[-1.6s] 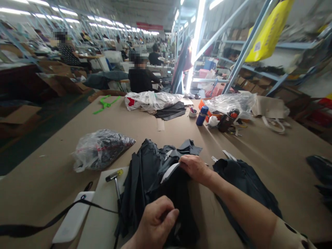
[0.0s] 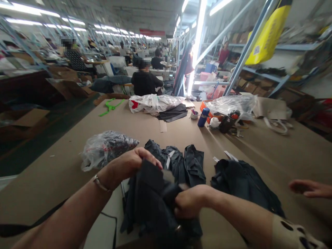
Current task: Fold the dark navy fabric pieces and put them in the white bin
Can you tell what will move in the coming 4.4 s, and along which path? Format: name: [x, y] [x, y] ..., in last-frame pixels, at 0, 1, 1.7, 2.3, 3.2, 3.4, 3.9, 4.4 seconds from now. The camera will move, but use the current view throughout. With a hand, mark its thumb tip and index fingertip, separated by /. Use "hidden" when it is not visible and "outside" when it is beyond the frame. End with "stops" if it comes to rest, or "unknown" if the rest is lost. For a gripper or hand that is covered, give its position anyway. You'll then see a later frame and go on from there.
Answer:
dark navy fabric piece: [158, 201] [213, 168] [247, 186] stops
dark navy fabric piece: [194, 165] hidden [194, 162] [204, 177] [194, 167] [198, 160] [200, 161] [185, 188]
left hand: [152, 174]/[151, 177] [183, 152]/[182, 149] [184, 173]/[184, 173] [181, 169]/[174, 158] [190, 151]/[193, 151] [196, 161]/[197, 157] unknown
right hand: [174, 207]/[190, 214] [227, 154]/[224, 153] [191, 178]/[190, 173] [220, 175]/[217, 176] [205, 168]/[212, 154] [197, 167]/[194, 155] [215, 158]/[205, 163] [195, 186]/[209, 191]

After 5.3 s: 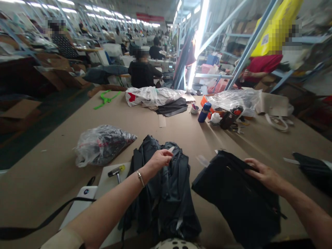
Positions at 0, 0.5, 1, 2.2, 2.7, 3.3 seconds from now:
dark navy fabric piece: [239, 197] [245, 198] stops
dark navy fabric piece: [177, 194] [176, 192] [189, 190] [215, 199] [203, 195] [205, 190]
left hand: [173, 158]/[176, 157] [165, 171]/[163, 172] [176, 174]/[175, 175] [175, 200]/[176, 204] [191, 189]/[190, 183] [192, 166]/[193, 170]
right hand: [245, 171]/[243, 163] [170, 174]/[166, 173] [191, 182]/[187, 175] [218, 196]/[215, 193] unknown

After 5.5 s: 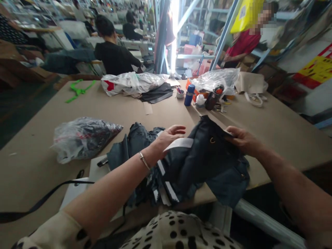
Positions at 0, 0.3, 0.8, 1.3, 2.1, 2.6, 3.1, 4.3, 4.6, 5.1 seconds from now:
dark navy fabric piece: [205, 159] [231, 161] [231, 161] [231, 161] [231, 161] [231, 161] [231, 161] hidden hidden hidden
dark navy fabric piece: hidden [178, 167] [178, 165] [180, 170] [199, 166] [193, 157] [181, 162] [232, 154] stops
left hand: [187, 137]/[187, 131] [161, 180]/[163, 174] [156, 183]/[158, 181] [171, 167]/[172, 169] [214, 200]/[223, 192] [174, 180]/[183, 169] [154, 149]/[159, 152] [158, 159]/[155, 153] [153, 154]/[152, 154] [155, 155]/[157, 158]
right hand: [224, 138]/[222, 138] [199, 161]/[197, 160] [175, 182]/[165, 169] [183, 158]/[180, 159] [199, 149]/[194, 146] [206, 135]/[199, 139] [199, 169]/[201, 171] [200, 152]/[197, 150] [161, 160]/[158, 159] [160, 149]/[154, 148]

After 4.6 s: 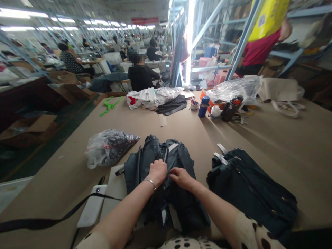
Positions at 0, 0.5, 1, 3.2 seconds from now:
dark navy fabric piece: [179, 176] [178, 187] [165, 167] [214, 185]
left hand: [164, 169]/[164, 168] [164, 173]/[167, 175] [173, 181]/[173, 171] [176, 156]/[179, 152]
right hand: [171, 176]/[169, 175] [170, 167]/[164, 166] [186, 166]/[191, 167] [230, 158]/[223, 155]

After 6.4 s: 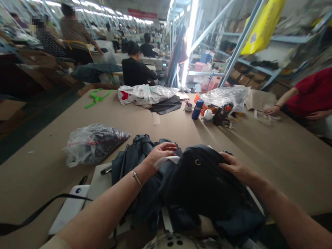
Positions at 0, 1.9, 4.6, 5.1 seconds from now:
dark navy fabric piece: [202, 187] [250, 175] stops
dark navy fabric piece: hidden [192, 176] hidden [179, 143]
left hand: [175, 154]/[175, 148] [182, 165]/[182, 164] unknown
right hand: [220, 165]/[213, 158] [216, 151]/[213, 145] unknown

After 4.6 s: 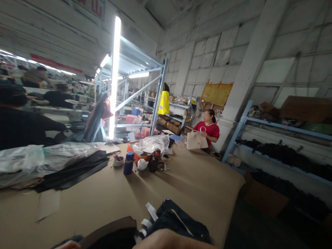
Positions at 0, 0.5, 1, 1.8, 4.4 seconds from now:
dark navy fabric piece: hidden [93, 241] outside [185, 245] [185, 245]
dark navy fabric piece: hidden hidden hidden outside [126, 238]

